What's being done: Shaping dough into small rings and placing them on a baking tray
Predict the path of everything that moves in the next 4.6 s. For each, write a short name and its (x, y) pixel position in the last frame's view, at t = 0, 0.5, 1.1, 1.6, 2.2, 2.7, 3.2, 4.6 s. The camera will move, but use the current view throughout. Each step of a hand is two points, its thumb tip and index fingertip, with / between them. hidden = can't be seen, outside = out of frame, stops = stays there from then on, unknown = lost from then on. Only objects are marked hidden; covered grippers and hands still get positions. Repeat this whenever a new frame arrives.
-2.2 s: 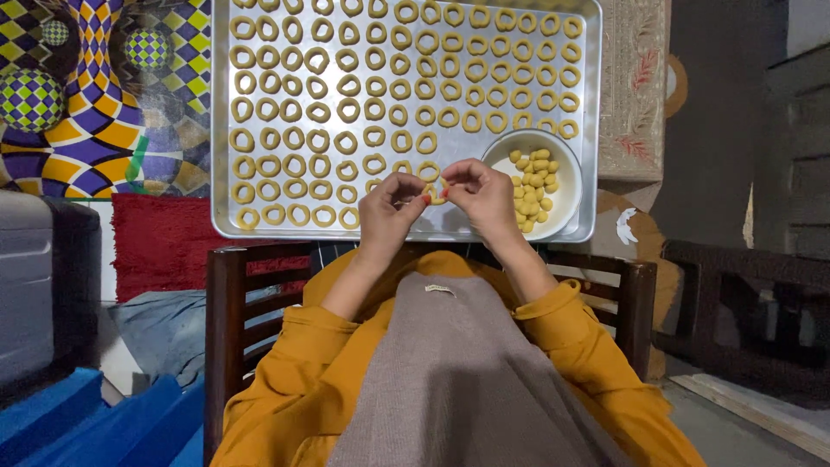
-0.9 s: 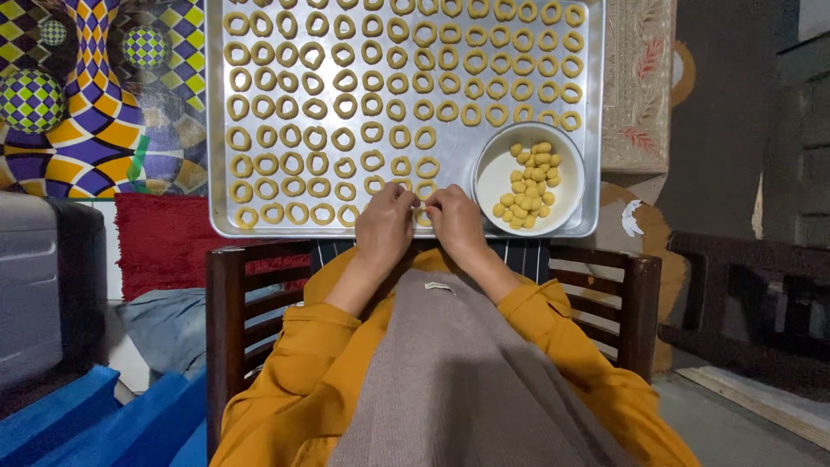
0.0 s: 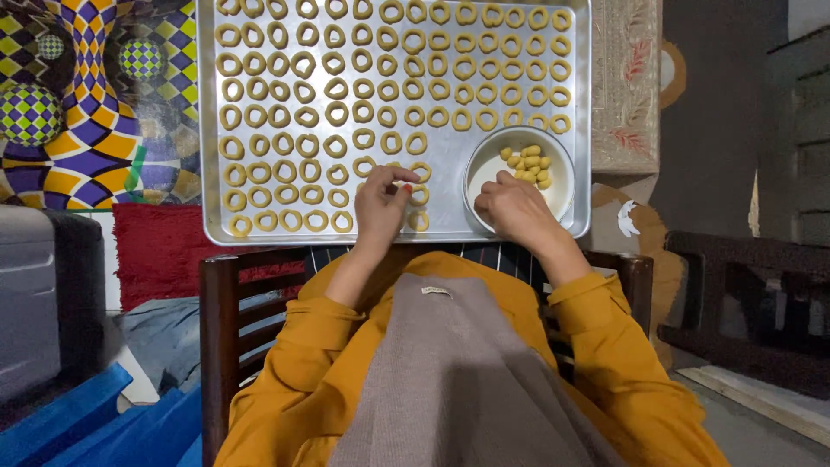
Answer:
yellow dough piece: hidden (431, 189) (415, 193) hidden hidden hidden hidden (433, 217)
left hand: (410, 188)/(417, 182) (383, 139)/(431, 120) (366, 135)/(427, 113) (381, 146)/(456, 134) (375, 157)/(457, 147) (375, 153)/(457, 145) (378, 154)/(453, 145) (380, 158)/(462, 146)
right hand: (484, 209)/(487, 213) (412, 255)/(427, 194) (395, 286)/(411, 201) (402, 264)/(425, 181) (406, 269)/(401, 196) (402, 290)/(404, 204) (407, 286)/(411, 201) (421, 248)/(432, 166)

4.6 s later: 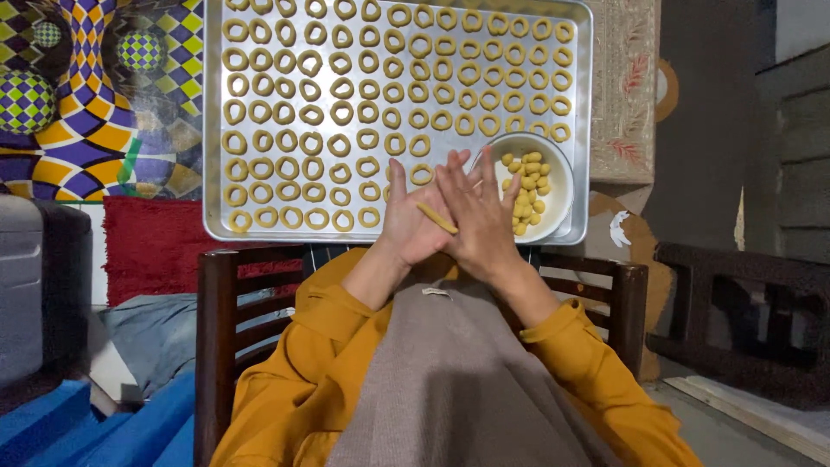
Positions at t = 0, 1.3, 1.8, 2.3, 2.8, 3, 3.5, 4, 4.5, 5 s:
yellow dough piece: (437, 218) hidden (447, 191) (436, 174) (447, 157) (445, 154) (442, 142) stops
left hand: (386, 158)/(468, 150) (385, 157)/(462, 150) (441, 167)/(460, 156) (423, 154)/(433, 145) (430, 144)/(422, 140) (436, 138)/(429, 133) (436, 134)/(437, 128) (436, 143)/(439, 131) (439, 153)/(438, 151) (430, 148)/(432, 134)
right hand: (426, 249)/(438, 168) (410, 280)/(414, 193) (456, 176)/(455, 174) (441, 189)/(447, 180) (460, 144)/(465, 134) (453, 140)/(453, 121) (447, 138)/(446, 128) (444, 142)/(448, 138) (449, 138)/(451, 140) (488, 131)/(489, 126)

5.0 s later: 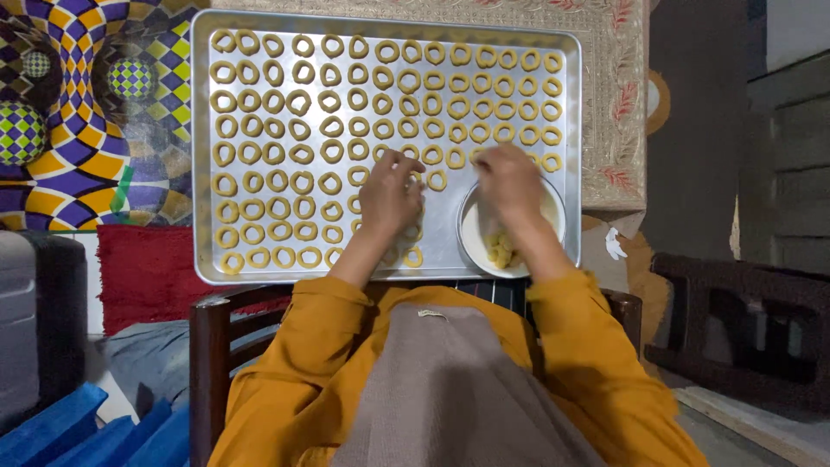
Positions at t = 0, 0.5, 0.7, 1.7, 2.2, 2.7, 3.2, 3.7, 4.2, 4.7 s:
yellow dough piece: hidden hidden hidden (445, 260) (431, 255) (417, 251) (424, 256) (430, 262) (422, 259) (413, 257)
left hand: (420, 186)/(421, 173) (465, 232)/(460, 207) (471, 243)/(464, 212) (388, 212)/(454, 184) (367, 203)/(450, 183) (370, 205)/(442, 191) (369, 198)/(444, 187) (378, 203)/(456, 197) (370, 204)/(439, 191) (377, 206)/(449, 197)
right hand: (478, 167)/(478, 161) (522, 200)/(527, 202) (529, 211)/(531, 202) (419, 297)/(453, 214) (412, 348)/(403, 258) (406, 320)/(415, 236) (402, 354)/(391, 271) (421, 288)/(436, 211) (399, 343)/(391, 263) (405, 326)/(410, 237)

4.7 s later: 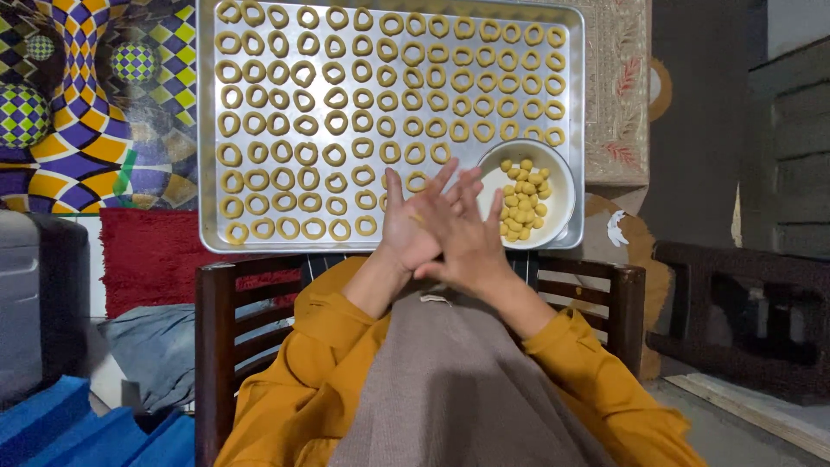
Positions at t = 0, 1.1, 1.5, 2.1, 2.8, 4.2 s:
yellow dough piece: (419, 219) (434, 227) (438, 218) (445, 205) (435, 188) (439, 173)
left hand: (383, 168)/(455, 159) (383, 167)/(460, 157) (383, 167)/(457, 157) (433, 174)/(454, 168) (432, 174)/(424, 160) (433, 173)/(435, 158)
right hand: (410, 287)/(415, 200) (424, 265)/(435, 181) (412, 303)/(408, 216) (444, 185)/(448, 178) (446, 199)/(456, 189) (443, 165)/(443, 162)

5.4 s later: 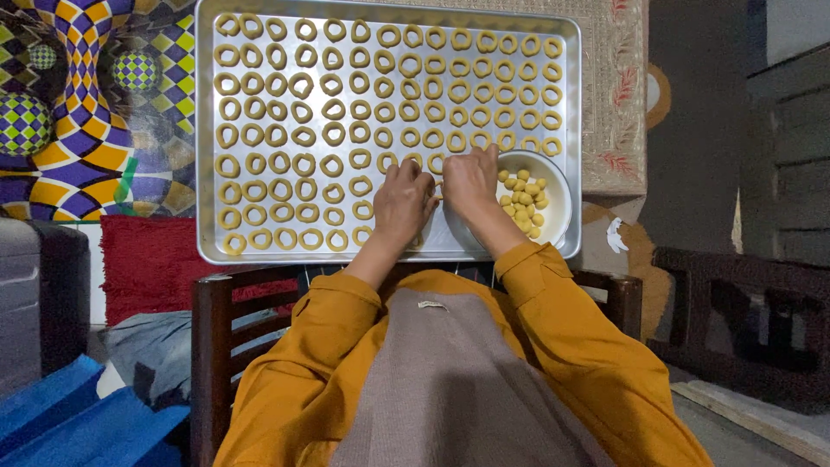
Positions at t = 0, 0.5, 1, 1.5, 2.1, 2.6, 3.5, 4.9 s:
left hand: (432, 202)/(426, 191) (434, 204)/(427, 192) (415, 195)/(414, 181) (398, 163)/(442, 144) (373, 173)/(439, 138) (362, 171)/(451, 151) (367, 183)/(441, 169) (371, 175)/(452, 172)
right hand: (450, 174)/(453, 179) (447, 177)/(453, 182) (495, 178)/(503, 176) (422, 211)/(423, 210) (407, 261)/(436, 177) (399, 309)/(412, 212) (402, 293)/(412, 211) (422, 252)/(441, 174)

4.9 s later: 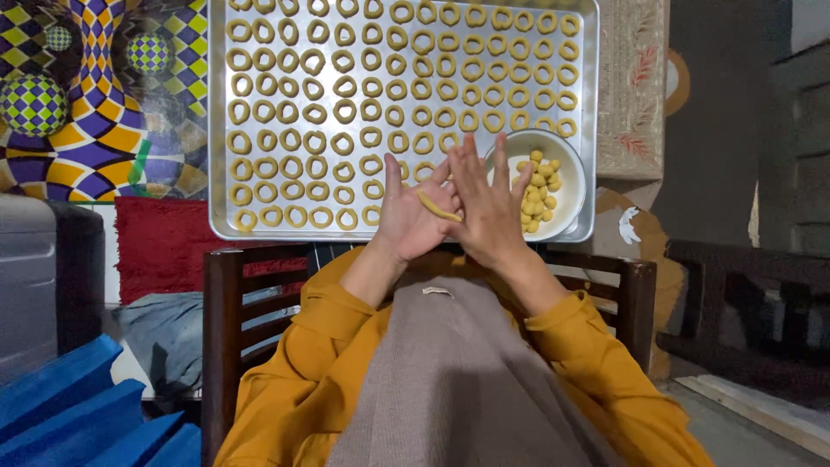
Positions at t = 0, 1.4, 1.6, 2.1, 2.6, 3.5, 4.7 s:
yellow dough piece: (438, 209) (422, 202) (428, 200) (440, 174) (448, 181) (445, 179) (441, 194)
left hand: (381, 150)/(463, 147) (381, 151)/(459, 140) (394, 152)/(457, 148) (441, 157)/(451, 154) (433, 172)/(424, 161) (442, 174)/(442, 164) (435, 197)/(440, 201)
right hand: (431, 229)/(452, 150) (422, 221)/(437, 160) (424, 192)/(429, 180) (431, 201)/(438, 186) (460, 184)/(469, 170) (446, 166)/(447, 160) (439, 188)/(451, 188)

